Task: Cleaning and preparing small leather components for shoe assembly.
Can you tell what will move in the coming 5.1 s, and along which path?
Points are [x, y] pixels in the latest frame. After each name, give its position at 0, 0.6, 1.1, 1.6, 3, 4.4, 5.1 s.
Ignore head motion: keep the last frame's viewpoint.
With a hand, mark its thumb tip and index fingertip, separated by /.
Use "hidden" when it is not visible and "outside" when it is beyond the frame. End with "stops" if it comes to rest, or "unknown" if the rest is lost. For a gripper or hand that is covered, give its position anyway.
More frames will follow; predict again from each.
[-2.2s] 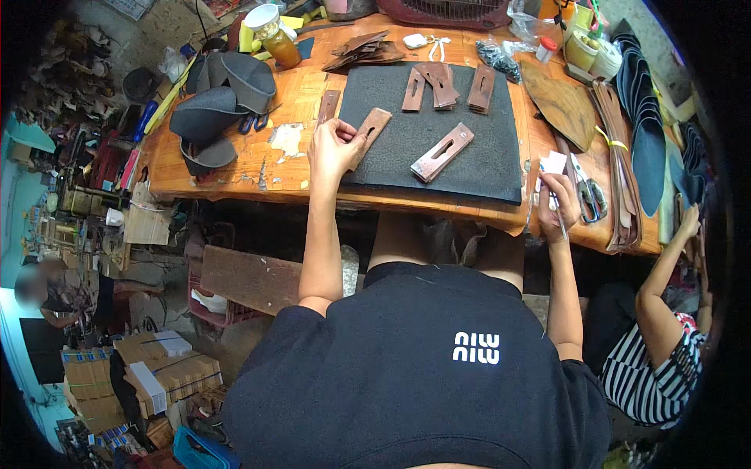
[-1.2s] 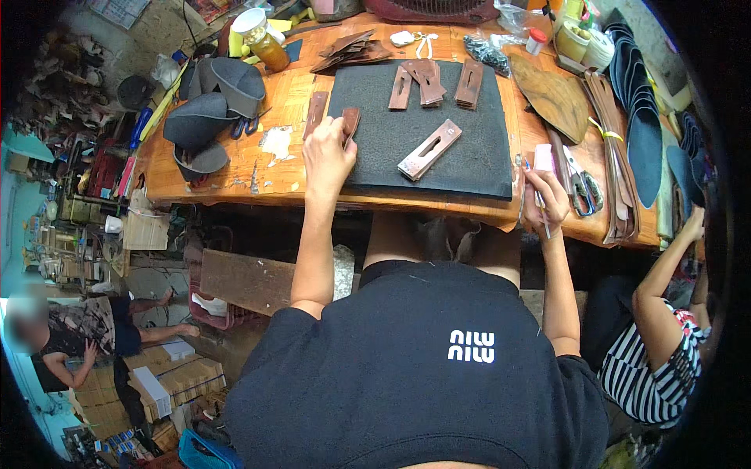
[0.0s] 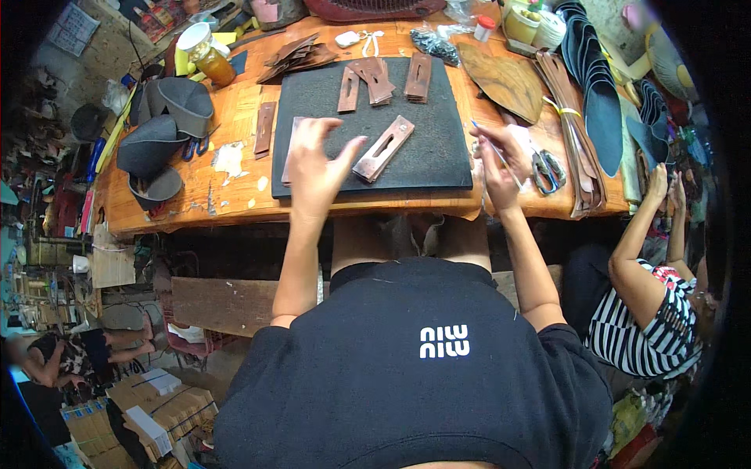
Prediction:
thin silver pen with blue tip: [496, 152] [457, 133] [430, 130] [430, 135] [433, 116] [564, 190] [506, 204]
left hand: [362, 142]/[340, 127] [398, 145]/[389, 131] [395, 148]/[388, 135] [391, 156]/[386, 142] [398, 151]/[389, 144] [393, 150]/[386, 146] [383, 140]/[382, 129]
right hand: [481, 139]/[479, 126] [433, 124]/[428, 119] [411, 144]/[403, 118] [407, 155]/[404, 128] [414, 124]/[412, 131] [557, 154]/[557, 135] [500, 186]/[504, 177]

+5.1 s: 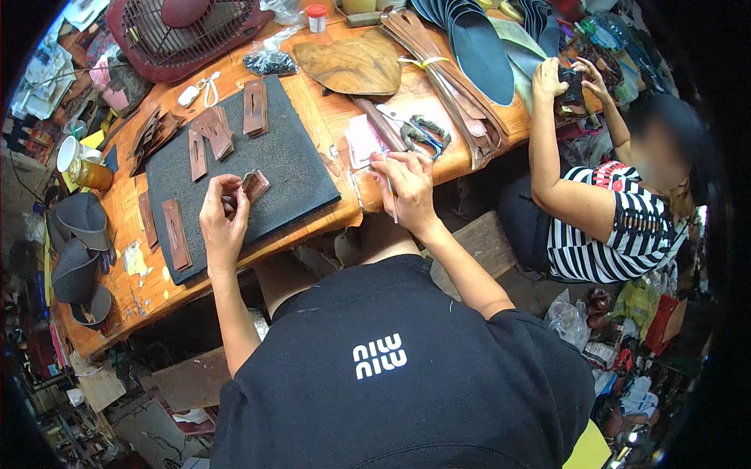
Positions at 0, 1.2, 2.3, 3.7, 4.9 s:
thin silver pen with blue tip: [391, 191] [289, 158] [304, 154] stops
left hand: [241, 189]/[235, 181] [257, 195]/[244, 183] [247, 190]/[247, 184] [253, 192]/[250, 183] [250, 192]/[248, 176]
right hand: [378, 176]/[377, 166] [272, 164]/[268, 164] [277, 158]/[274, 168] stops

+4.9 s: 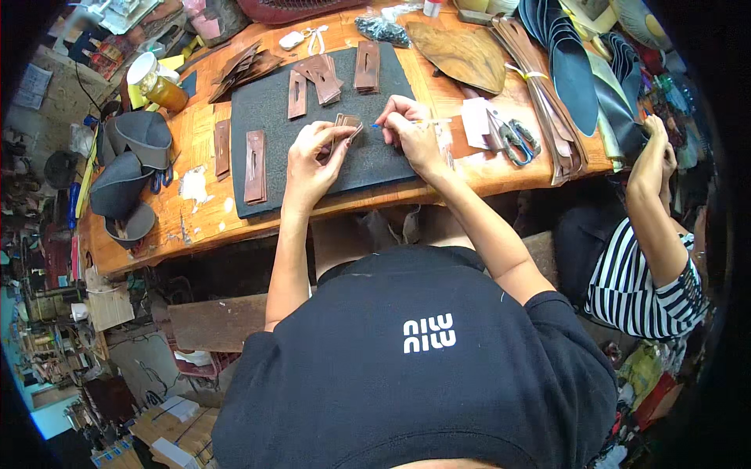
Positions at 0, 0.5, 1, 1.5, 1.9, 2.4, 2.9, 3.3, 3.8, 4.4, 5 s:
stack of slotted brown leather strips: [341, 134] [348, 134] [342, 135] [360, 134] [361, 134] [361, 134] [361, 136] [344, 140] [245, 157] [256, 158] [252, 158]
thin silver pen with blue tip: [413, 123] [398, 119] [404, 117] [411, 116] [403, 118] [407, 124] [410, 133] [401, 125] [389, 124] stops
left hand: [349, 144]/[352, 128] [349, 142]/[335, 110] [333, 136]/[333, 112] [334, 145]/[344, 125] [334, 149]/[343, 122] [333, 149]/[342, 119] [338, 153]/[348, 129] [323, 150]/[327, 134] [234, 164]/[235, 152] [246, 163]/[247, 150] [246, 166]/[245, 148]
right hand: [386, 114]/[379, 124] [369, 103]/[367, 118] [363, 126]/[378, 115] [386, 129]/[386, 108] [389, 129]/[378, 112] [385, 128]/[380, 116] [391, 127]/[384, 122] [377, 125]/[366, 115] [360, 124]/[359, 119] stops

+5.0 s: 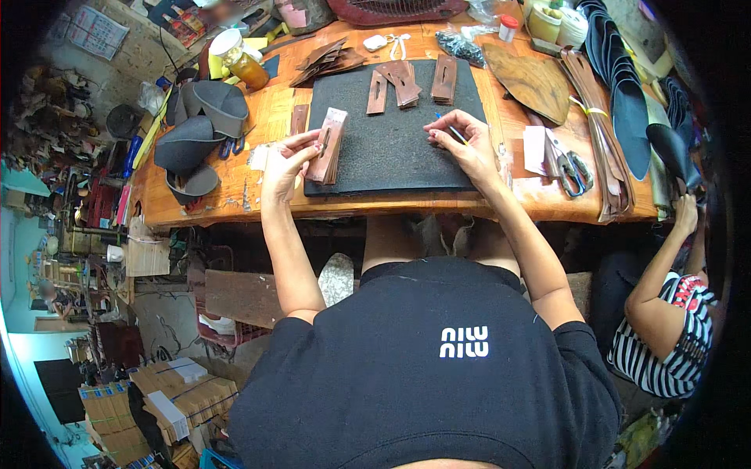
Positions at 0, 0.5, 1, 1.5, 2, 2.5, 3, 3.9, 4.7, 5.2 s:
stack of slotted brown leather strips: [326, 143] [341, 146] [316, 129] [350, 171] [325, 136] [321, 148] [327, 149] stops
thin silver pen with blue tip: [458, 135] [431, 120] [452, 131] [398, 142] [388, 135] [424, 132] [433, 137] [430, 141] hidden hidden
left hand: [319, 149]/[321, 133] [337, 155]/[335, 136] [315, 142]/[311, 127] [337, 177]/[343, 163] [317, 143]/[304, 124] [313, 139]/[318, 120] [325, 142]/[327, 121] [336, 163]/[322, 129] [404, 161]/[398, 134] [423, 165]/[417, 143]
right hand: [433, 132]/[433, 130] [410, 129]/[404, 120] [429, 131]/[426, 124] [374, 161]/[375, 152] [357, 141]/[363, 131] [396, 129]/[399, 126] [408, 134]/[409, 129] [406, 138]/[406, 135] [474, 57]/[448, 61] [449, 71]/[451, 54]

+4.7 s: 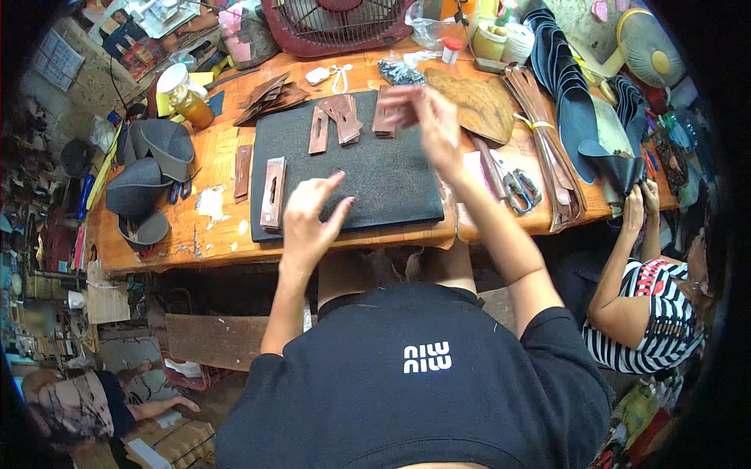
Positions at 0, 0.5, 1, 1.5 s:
stack of slotted brown leather strips: [385, 114] [396, 111] [401, 108] [391, 113]
left hand: [349, 200]/[342, 174] [369, 201]/[362, 180] [371, 198]/[361, 180] [370, 199]/[358, 168]
right hand: [417, 90]/[390, 94] [392, 99]/[395, 81] [395, 97]/[400, 79] [393, 97]/[402, 77]

